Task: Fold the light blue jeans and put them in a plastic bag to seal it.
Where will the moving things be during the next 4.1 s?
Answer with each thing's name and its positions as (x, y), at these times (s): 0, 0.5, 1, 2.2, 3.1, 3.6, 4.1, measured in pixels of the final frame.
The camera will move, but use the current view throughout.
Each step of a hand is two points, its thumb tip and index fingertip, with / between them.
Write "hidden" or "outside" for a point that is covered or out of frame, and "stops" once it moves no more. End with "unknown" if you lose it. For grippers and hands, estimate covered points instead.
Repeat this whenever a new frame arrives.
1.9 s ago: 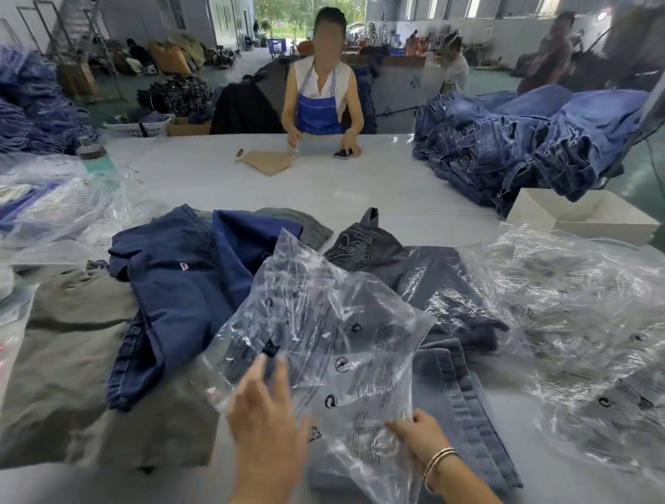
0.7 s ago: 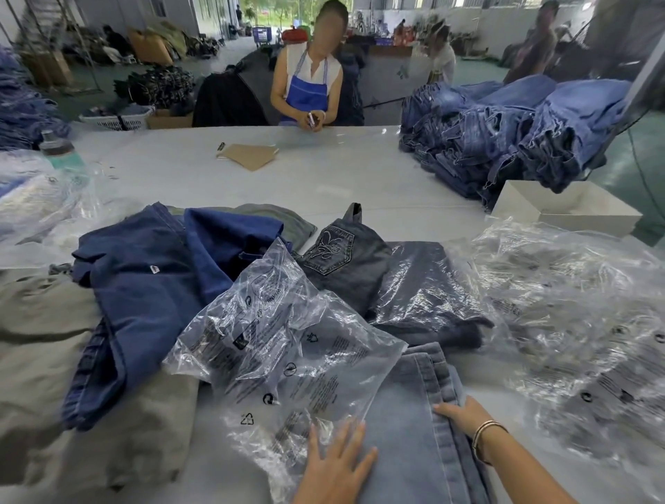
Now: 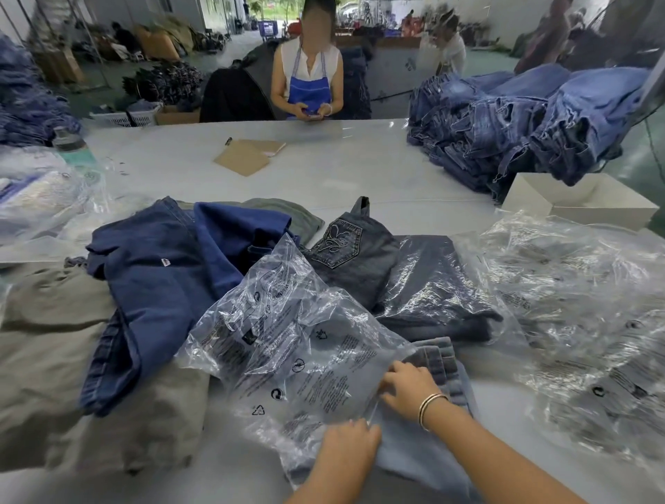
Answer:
light blue jeans: (390, 421) (393, 435) (390, 426) (380, 414) (399, 436) (386, 424) (369, 415)
clear plastic zip bag: (296, 348) (295, 352) (295, 343) (264, 320) (265, 330) (268, 342) (294, 309)
left hand: (358, 465)/(362, 461) (357, 492)/(353, 482) (358, 432)/(365, 427) (292, 375)/(291, 373) (297, 385)/(305, 376) (305, 373)/(314, 356) (333, 385)/(338, 355)
right hand: (380, 389)/(380, 382) (384, 438)/(377, 427) (396, 441)/(390, 422) (387, 439)/(391, 395) (418, 454)/(397, 413) (389, 427)/(377, 388) (358, 423)/(359, 380)

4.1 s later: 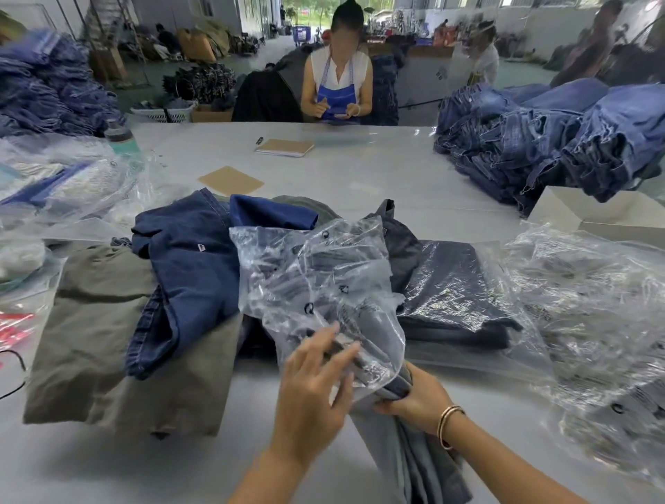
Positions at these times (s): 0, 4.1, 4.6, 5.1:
light blue jeans: (390, 395) (401, 422) (420, 398) (366, 307)
clear plastic zip bag: (322, 296) (382, 387) (383, 355) (378, 301)
left hand: (355, 370)/(360, 342) (372, 466)/(354, 457) (354, 392)/(357, 382) (298, 242)/(286, 272)
right hand: (373, 411)/(376, 372) (520, 393)/(508, 396) (472, 365)/(473, 367) (518, 222)/(515, 207)

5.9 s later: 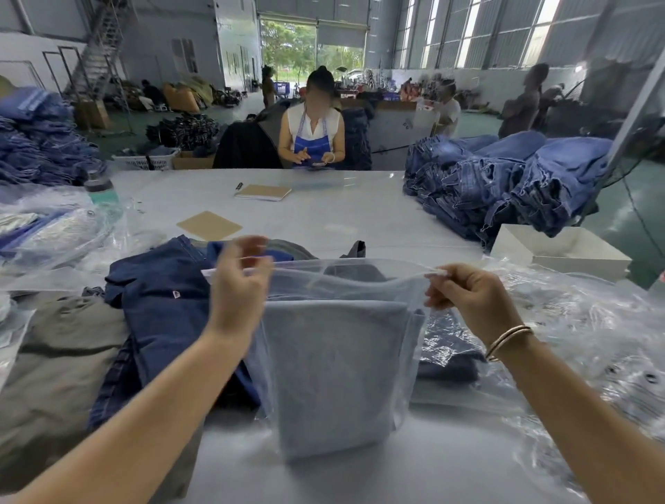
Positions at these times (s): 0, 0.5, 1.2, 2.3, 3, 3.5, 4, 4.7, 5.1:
light blue jeans: (335, 374) (345, 387) (343, 381) (336, 382) (343, 377) (350, 377) (352, 408) (458, 260) (441, 291)
clear plastic zip bag: (332, 358) (333, 366) (337, 369) (335, 371) (338, 365) (343, 362) (347, 395) (457, 258) (440, 299)
left hand: (268, 255)/(267, 238) (446, 283)/(429, 283) (312, 298)/(304, 294) (308, 294)/(308, 293) (361, 283)/(353, 281) (234, 281)/(230, 282) (280, 324)/(275, 281) (425, 222)/(430, 203) (392, 319)/(411, 315)
right hand: (431, 278)/(425, 283) (436, 290)/(431, 306) (448, 285)/(444, 294) (359, 288)/(362, 289) (367, 284)/(370, 285) (387, 287)/(392, 289) (362, 390)/(356, 336) (489, 217)/(501, 214) (477, 340)/(452, 321)

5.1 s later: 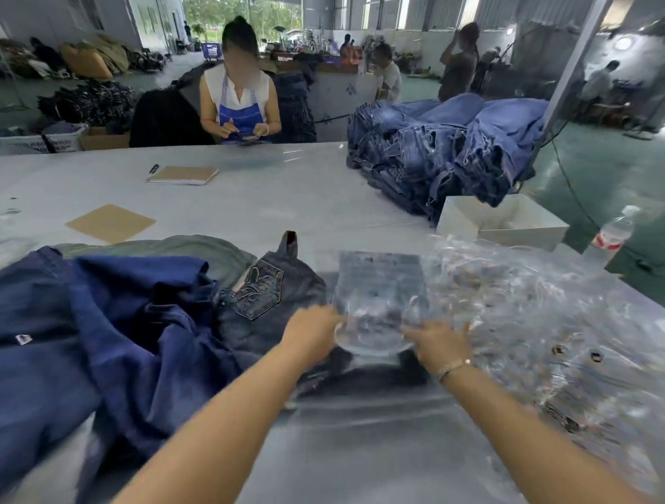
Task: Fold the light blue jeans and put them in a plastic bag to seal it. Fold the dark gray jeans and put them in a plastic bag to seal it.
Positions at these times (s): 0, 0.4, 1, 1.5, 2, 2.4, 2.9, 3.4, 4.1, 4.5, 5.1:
light blue jeans: (380, 296) (370, 296) (366, 304) (365, 311) (363, 310) (359, 324) stops
clear plastic zip bag: (380, 303) (373, 314) (371, 321) (371, 328) (371, 330) (382, 332) stops
dark gray embroidered jeans: (268, 301) (268, 301) (268, 301) (268, 301) (268, 301) (267, 308) (225, 316) (193, 345) (214, 470) (225, 472) (287, 384)
left hand: (329, 329)/(351, 320) (312, 376)/(317, 367) (383, 363)/(356, 322) (378, 364)/(355, 326) (376, 359)/(353, 328) (349, 333)/(347, 307) (263, 368)/(212, 315) (166, 381)/(176, 324) outside outside/(149, 503) (151, 442)/(154, 437)
right hand: (425, 341)/(397, 320) (394, 368)/(373, 342) (361, 351)/(372, 320) (363, 290)/(370, 284) (338, 324)/(344, 297) (296, 281)/(307, 285) (231, 293)/(233, 284) (231, 313)/(196, 292) (321, 463)/(320, 453) (294, 424)/(333, 387) (362, 387)/(367, 357)

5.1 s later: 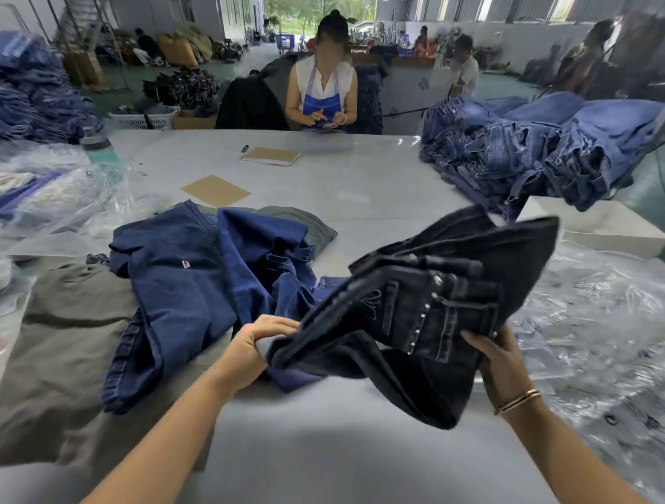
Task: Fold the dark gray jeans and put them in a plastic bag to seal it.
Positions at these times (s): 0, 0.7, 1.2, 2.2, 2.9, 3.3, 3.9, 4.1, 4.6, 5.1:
dark gray embroidered jeans: (416, 312) (394, 412) (397, 409) (418, 406) (453, 446) (472, 441) (401, 433) (390, 435) (403, 441) (398, 446)
left hand: (293, 345)/(306, 336) (300, 442)/(312, 414) (327, 444)/(332, 415) (382, 456)/(402, 439) (298, 322)/(306, 302) outside (323, 424)/(325, 424) (308, 434)/(308, 425) (337, 417)/(321, 425) (310, 425)/(304, 421)
right hand: (460, 337)/(467, 313) (486, 358)/(509, 369) (379, 357)/(417, 328) (525, 424)/(519, 414) outside (577, 366)/(563, 357) outside/(332, 444) (427, 436)/(425, 411) (407, 482)/(411, 458) outside/(414, 474)

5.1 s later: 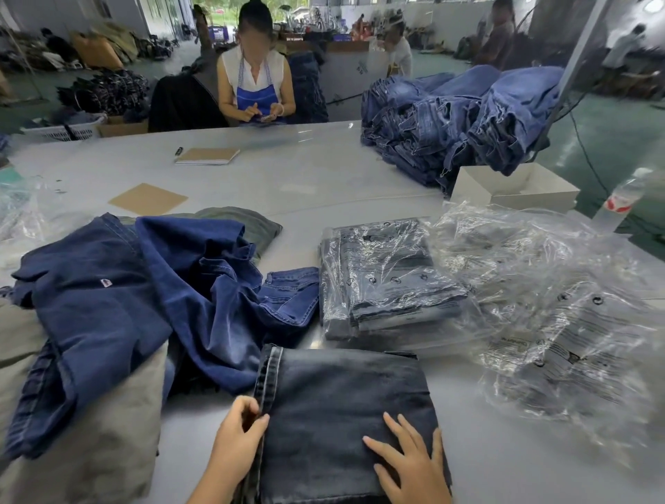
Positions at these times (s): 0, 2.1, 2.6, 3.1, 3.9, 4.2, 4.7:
dark gray embroidered jeans: (343, 426) (354, 413) (354, 413) (354, 413) (354, 413) (354, 413) (357, 403)
clear plastic zip bag: hidden (392, 275) (315, 372) (300, 367) (224, 362) (226, 359) (212, 343)
right hand: (373, 483)/(368, 448) (414, 255)/(413, 250) (313, 430)/(308, 385) (395, 352)/(403, 347) (322, 392)/(322, 387) (351, 399)/(333, 375) (391, 386)/(405, 386)

